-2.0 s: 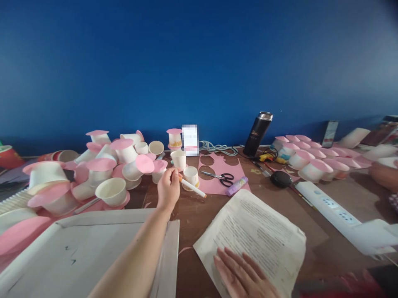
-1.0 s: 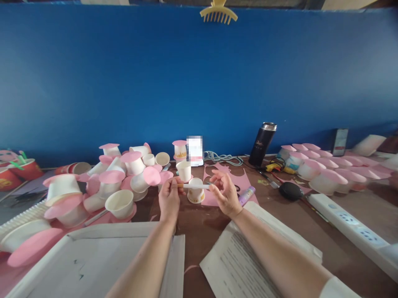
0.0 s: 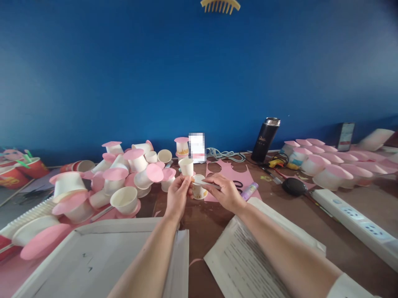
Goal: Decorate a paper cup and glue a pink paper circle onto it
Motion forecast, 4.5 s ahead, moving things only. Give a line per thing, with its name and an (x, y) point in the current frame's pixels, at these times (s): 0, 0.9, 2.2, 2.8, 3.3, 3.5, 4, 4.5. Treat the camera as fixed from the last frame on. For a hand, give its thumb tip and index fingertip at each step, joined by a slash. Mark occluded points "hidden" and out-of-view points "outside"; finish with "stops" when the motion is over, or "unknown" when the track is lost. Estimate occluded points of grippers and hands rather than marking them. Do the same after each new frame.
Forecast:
white marker with orange end: (200, 184) (206, 214) (206, 214) (205, 215) (204, 216) (204, 217) (210, 214) (220, 197)
white paper cup with yellow print: (199, 188) (200, 187) (185, 184) stops
pink paper sheet with circular cutouts: (231, 179) (231, 179) (231, 179) (231, 179) (231, 179) (222, 187) (221, 188) (221, 196)
black scissors: (236, 184) (236, 184) (227, 184) (254, 173) (256, 185) stops
left hand: (190, 177)/(192, 181) (200, 187)/(206, 181) (212, 196)/(215, 192) (217, 209)/(211, 211) (210, 216)/(205, 211) (196, 218)/(195, 217) (203, 215)/(202, 214) (218, 195)/(215, 191)
right hand: (205, 186)/(202, 182) (208, 200)/(213, 205) (235, 189)/(232, 187) (254, 179)/(255, 174) (244, 183)/(240, 179) (228, 211)/(222, 190) (225, 215)/(221, 198) unknown

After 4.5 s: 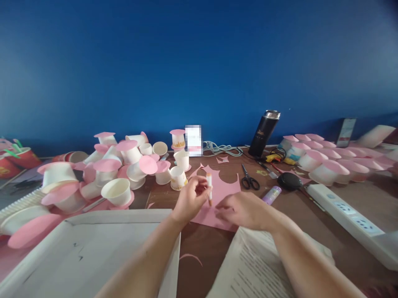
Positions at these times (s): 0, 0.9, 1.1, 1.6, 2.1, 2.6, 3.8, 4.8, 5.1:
white marker with orange end: (210, 189) (241, 168) (239, 169) (236, 174) (246, 168) (234, 169) (215, 211) (234, 187) (231, 189)
white paper cup with yellow print: (178, 178) (178, 178) (179, 175) (223, 196) (224, 198) (212, 192) (206, 185) (202, 195) (201, 196)
pink paper sheet with circular cutouts: (213, 188) (214, 203) (214, 203) (214, 203) (214, 203) (214, 209) (209, 198) (202, 192) (202, 192)
orange marker cap: (210, 202) hidden hidden hidden hidden hidden hidden (235, 202) (233, 202)
left hand: (211, 188)/(209, 184) (188, 176)/(171, 161) (184, 177)/(172, 164) (226, 205)/(221, 181) (226, 206)/(223, 184) (216, 199)/(213, 178) (206, 190)/(204, 169) (202, 198)/(202, 183) (200, 201)/(202, 184)

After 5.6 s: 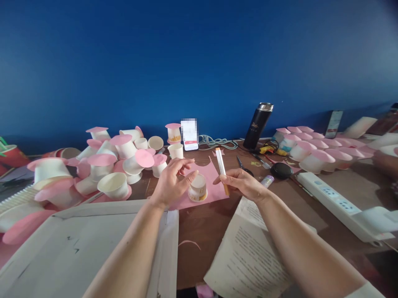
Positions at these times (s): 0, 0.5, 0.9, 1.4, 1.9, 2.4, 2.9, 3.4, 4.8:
white marker with orange end: (221, 170) (234, 170) (235, 167) (243, 157) (233, 177) (231, 178) (222, 185) (219, 189) (215, 171)
orange marker cap: (226, 190) (216, 184) (218, 182) (181, 165) hidden hidden hidden hidden hidden
left hand: (196, 173)/(196, 164) (216, 188)/(210, 190) (217, 187)/(210, 191) (184, 167)/(181, 175) (196, 173)/(197, 161) (204, 186)/(207, 176) stops
right hand: (221, 177)/(214, 184) (221, 181)/(212, 179) (221, 176)/(215, 180) (233, 160)/(228, 163) (212, 183)/(214, 183) (215, 186)/(216, 187) (211, 194)/(213, 195) (210, 197)/(211, 196) (204, 179)/(209, 185)

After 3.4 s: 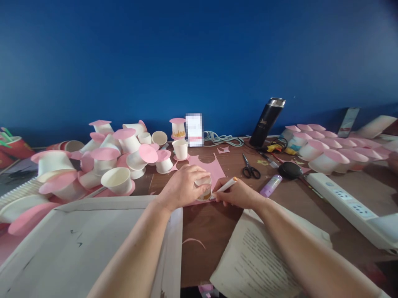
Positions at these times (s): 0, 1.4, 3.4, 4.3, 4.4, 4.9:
white marker with orange end: (225, 187) (220, 169) (248, 199) (210, 213) (211, 212) (220, 201)
left hand: (206, 184)/(213, 176) (209, 185)/(213, 177) (208, 182)/(211, 184) (209, 183)/(211, 183) (208, 184)/(211, 184) (209, 183)/(213, 181)
right hand: (215, 195)/(216, 195) (209, 176)/(214, 183) (224, 196)/(221, 195) (203, 211)/(197, 205) (205, 210)/(199, 206) (215, 202)/(211, 203)

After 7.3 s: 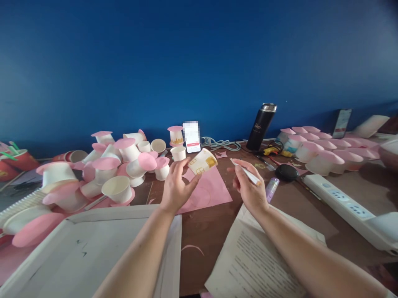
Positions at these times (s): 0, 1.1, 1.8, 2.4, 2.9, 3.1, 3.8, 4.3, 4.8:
white marker with orange end: (248, 174) (249, 169) (262, 164) (230, 184) (223, 182) (223, 182) (220, 183) (220, 183) (224, 179)
white paper cup with yellow print: (203, 161) (226, 166) stops
orange marker cap: (179, 200) (179, 200) (179, 200) (181, 199) (198, 191) (199, 187) (205, 188) (205, 188) (218, 181)
left hand: (198, 175)/(190, 159) (186, 176)/(188, 176) (174, 184)/(175, 188) (178, 199)/(177, 202) (199, 193)/(199, 193) (200, 191)/(202, 190) (207, 192)/(205, 191) (205, 189)/(205, 188) (210, 188)/(211, 189)
right hand: (237, 166)/(235, 161) (237, 166)/(241, 165) (254, 158)/(257, 149) (222, 183)/(218, 176) (216, 183)/(215, 186) (216, 183)/(215, 186) (212, 186)/(209, 187) (212, 185)/(209, 183) (213, 182)/(212, 185)

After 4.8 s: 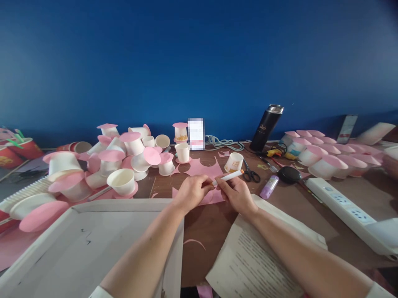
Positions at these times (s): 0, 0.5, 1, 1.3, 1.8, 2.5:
white marker with orange end: (228, 177) (248, 163) (237, 166) stops
pink paper sheet with circular cutouts: (206, 179) (206, 179) (206, 179) (206, 183) (207, 182) (220, 174)
black scissors: (249, 173) (249, 170) (248, 168) (246, 171) (252, 159) (255, 151)
orange marker cap: (222, 179) (234, 173) (234, 175) (234, 175) (234, 175) hidden
left hand: (214, 185)/(215, 186) (206, 178)/(204, 177) (191, 178)/(186, 180) (200, 185)/(191, 182) (198, 185)/(192, 178) (208, 177)/(204, 180)
right hand: (218, 179)/(216, 183) (236, 168)/(237, 174) (247, 170)/(251, 164) (246, 175)/(251, 169) (251, 166)/(253, 160) (250, 158)/(253, 150)

